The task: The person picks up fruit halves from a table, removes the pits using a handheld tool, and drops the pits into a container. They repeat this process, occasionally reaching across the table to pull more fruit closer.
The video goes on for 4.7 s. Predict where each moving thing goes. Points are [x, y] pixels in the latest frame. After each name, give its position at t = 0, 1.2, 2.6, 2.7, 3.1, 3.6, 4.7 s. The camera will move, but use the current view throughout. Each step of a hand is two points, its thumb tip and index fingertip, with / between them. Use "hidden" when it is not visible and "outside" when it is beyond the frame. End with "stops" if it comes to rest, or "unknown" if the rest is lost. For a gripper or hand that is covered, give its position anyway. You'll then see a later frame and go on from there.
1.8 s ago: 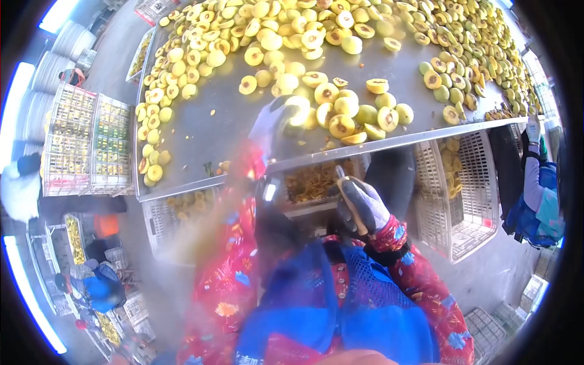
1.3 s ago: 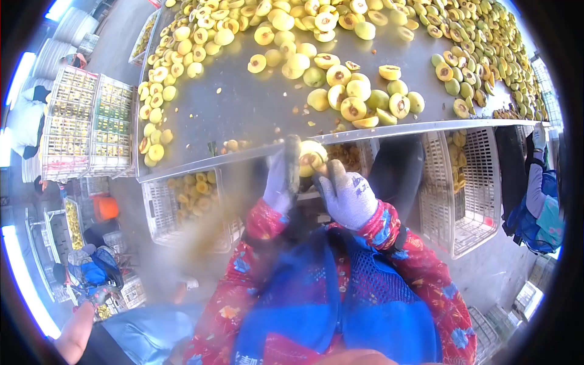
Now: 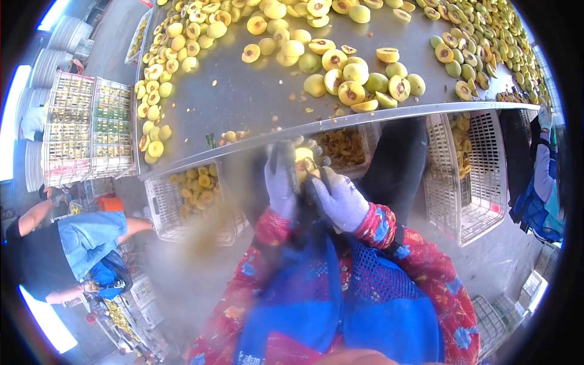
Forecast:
wooden-handled pitting tool: [317, 176] [364, 170] [330, 168] [328, 171] [328, 197] [338, 191] [378, 165]
yellow fruit half: [316, 85] [316, 82] [311, 149] [309, 153] [313, 158] [315, 162] hidden
left hand: [288, 146]/[302, 141] [317, 88]/[313, 74] [306, 153]/[309, 143] [320, 161]/[313, 145] [294, 154]/[305, 140] [300, 152]/[315, 146] [333, 96]/[327, 80]
right hand: [311, 184]/[314, 184] [359, 150]/[349, 166] [329, 181]/[327, 173] [326, 183]/[323, 176] [318, 178]/[315, 187] [331, 171]/[327, 191] [376, 143]/[367, 162]

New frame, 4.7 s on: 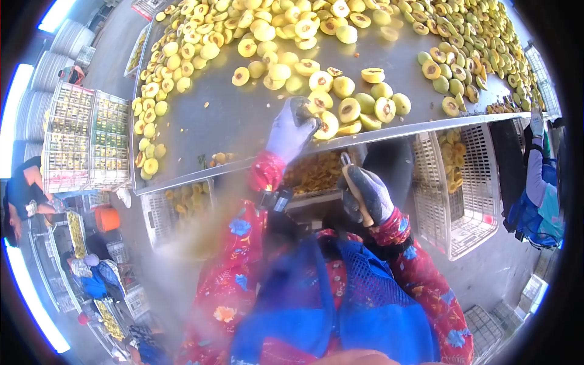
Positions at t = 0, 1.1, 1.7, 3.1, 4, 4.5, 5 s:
wooden-handled pitting tool: [355, 189] [309, 185] [317, 225] [338, 191] [303, 189] [319, 220] [330, 198]
yellow fruit half: [325, 125] [294, 174] hidden hidden hidden hidden hidden
yellow fruit half: hidden hidden hidden [267, 58] [292, 178] [303, 182] [244, 190]
left hand: [315, 121]/[310, 105] [279, 165]/[294, 159] [293, 175]/[295, 165] [290, 80]/[282, 63] [276, 159]/[295, 162] [293, 168]/[297, 169] [231, 186]/[223, 177]
right hand: [354, 168]/[345, 186] [306, 196]/[316, 186] [300, 198]/[299, 209] [332, 178]/[326, 191] [299, 200]/[307, 187] [304, 200]/[302, 216] [327, 178]/[308, 183]

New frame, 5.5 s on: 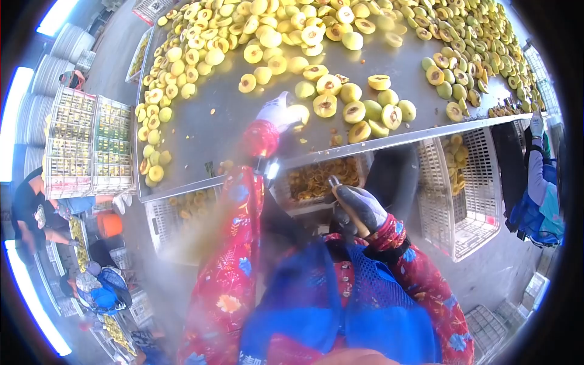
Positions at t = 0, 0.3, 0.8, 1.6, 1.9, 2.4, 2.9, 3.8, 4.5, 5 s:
wooden-handled pitting tool: [348, 206] [323, 178] [315, 198] [323, 207] [334, 234] [337, 222] [346, 212] [309, 166] [323, 216] [340, 206]
yellow fruit half: [298, 114] [291, 153] [306, 188] [314, 191] [314, 192] [319, 192] [247, 199] hidden hidden hidden
yellow fruit half: [247, 84] [247, 84] [247, 84] [247, 84] [247, 84] [247, 84] [247, 84] [275, 139] [305, 185] hidden
left hand: [300, 116]/[285, 100] [289, 153]/[291, 140] [290, 176]/[300, 171] [301, 186]/[303, 178] [302, 187]/[304, 177] [311, 185]/[317, 179] [236, 193]/[230, 185] [269, 141]/[264, 127] [302, 186]/[294, 170] [275, 121]/[257, 114]
right hand: [342, 188]/[331, 203] [324, 188]/[323, 183] [311, 212]/[313, 204] [317, 209]/[316, 206] [315, 218]/[310, 215] [329, 197]/[316, 216] [343, 186]/[332, 208] [312, 181]/[316, 164] [325, 199]/[314, 220] [332, 200]/[324, 182]

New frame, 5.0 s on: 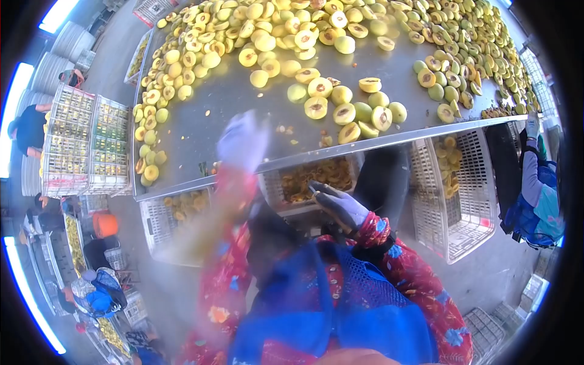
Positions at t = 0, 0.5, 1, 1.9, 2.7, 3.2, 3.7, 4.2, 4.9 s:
wooden-handled pitting tool: [328, 204] [338, 173] [312, 192] [328, 209] [363, 206] [331, 180] [330, 213] [329, 215] [351, 211]
yellow fruit half: [316, 108] [305, 141] [305, 177] [293, 180] hidden hidden hidden hidden hidden
yellow fruit half: [344, 114] [344, 114] [344, 114] [344, 114] [348, 115] [315, 170] [313, 180] [314, 186] hidden
left hand: [265, 121]/[248, 114] [313, 140]/[310, 129] [297, 171]/[301, 166] [297, 180]/[296, 167] [354, 119]/[339, 101] [308, 152]/[322, 156] [306, 171]/[309, 165] [313, 182]/[314, 173] [344, 137]/[329, 117]
right hand: [321, 199]/[314, 181] [340, 184]/[337, 181] [308, 206]/[311, 198] [329, 191]/[319, 209] [362, 188]/[348, 201] [328, 190]/[331, 185] [321, 201]/[311, 216] [325, 198]/[321, 214] [348, 195]/[333, 209]

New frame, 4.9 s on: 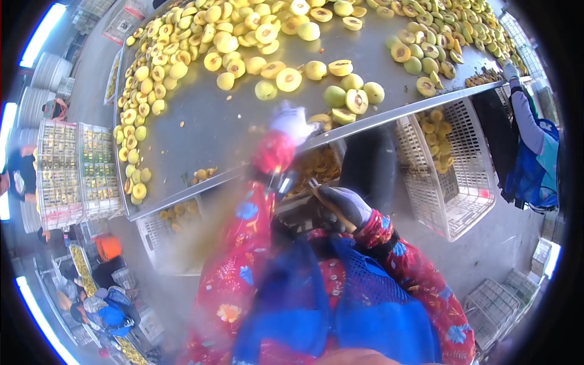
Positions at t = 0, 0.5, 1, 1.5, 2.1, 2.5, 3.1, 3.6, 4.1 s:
wooden-handled pitting tool: [331, 205] [314, 171] [292, 194] [304, 216] [284, 206] [371, 93] [345, 3] [299, 5] [273, 44]
yellow fruit half: [319, 122] [289, 153] [282, 180] [273, 187] [257, 181] hidden hidden hidden hidden
bunch of yellow fruit halves: hidden hidden hidden hidden [235, 46] [235, 46] [241, 24] [259, 33] [246, 104]
left hand: [317, 127]/[299, 109] [284, 151]/[283, 140] [274, 168]/[277, 161] [270, 181]/[274, 172] [258, 178]/[256, 170] [173, 237]/[157, 232] [167, 57]/[163, 56] [229, 15]/[230, 10] [224, 108]/[219, 93]
right hand: [325, 189]/[312, 205] [316, 184]/[318, 172] [288, 208]/[290, 199] [296, 195]/[292, 215] [287, 187]/[283, 214] [367, 97]/[368, 90] [340, 11]/[344, 7] [288, 2]/[290, 3] [269, 57]/[264, 44]

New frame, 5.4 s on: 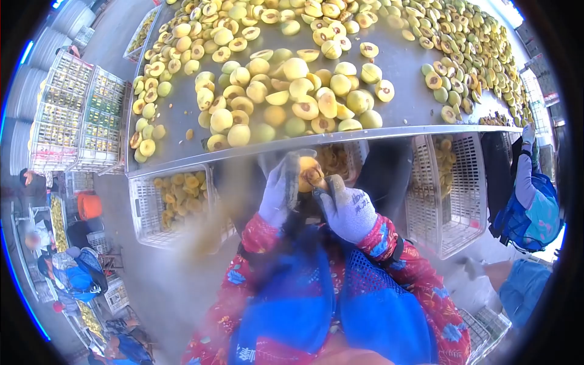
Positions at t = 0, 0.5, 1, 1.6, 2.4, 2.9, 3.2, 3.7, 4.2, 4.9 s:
wooden-handled pitting tool: [320, 183] [324, 198] [347, 178] [338, 187] [318, 140] [306, 150] [303, 172] [321, 168] [315, 183] [327, 202]
yellow fruit half: [308, 172] [311, 170] [213, 181] hidden hidden hidden hidden hidden hidden hidden
yellow fruit half: hidden hidden hidden [216, 142] [281, 149] [274, 159] [281, 167] [301, 168] [306, 174] [315, 174]
yellow fruit half: hidden hidden hidden hidden [296, 146] [284, 120] stops
left hand: [293, 159]/[309, 158] [296, 161]/[306, 160] [210, 177]/[213, 167] [220, 147]/[195, 143] [286, 155]/[281, 138] [277, 168]/[266, 147] [286, 167]/[277, 149] [289, 161]/[298, 154] [290, 159]/[304, 159] [305, 168]/[311, 164]
right hand: [321, 196]/[330, 183] [316, 191]/[314, 201] [352, 164]/[343, 185] [339, 169]/[333, 185] [297, 156]/[302, 144] [308, 157]/[310, 150] [302, 184]/[305, 170] [311, 181]/[321, 169] [313, 192]/[321, 190] [321, 191]/[319, 205]

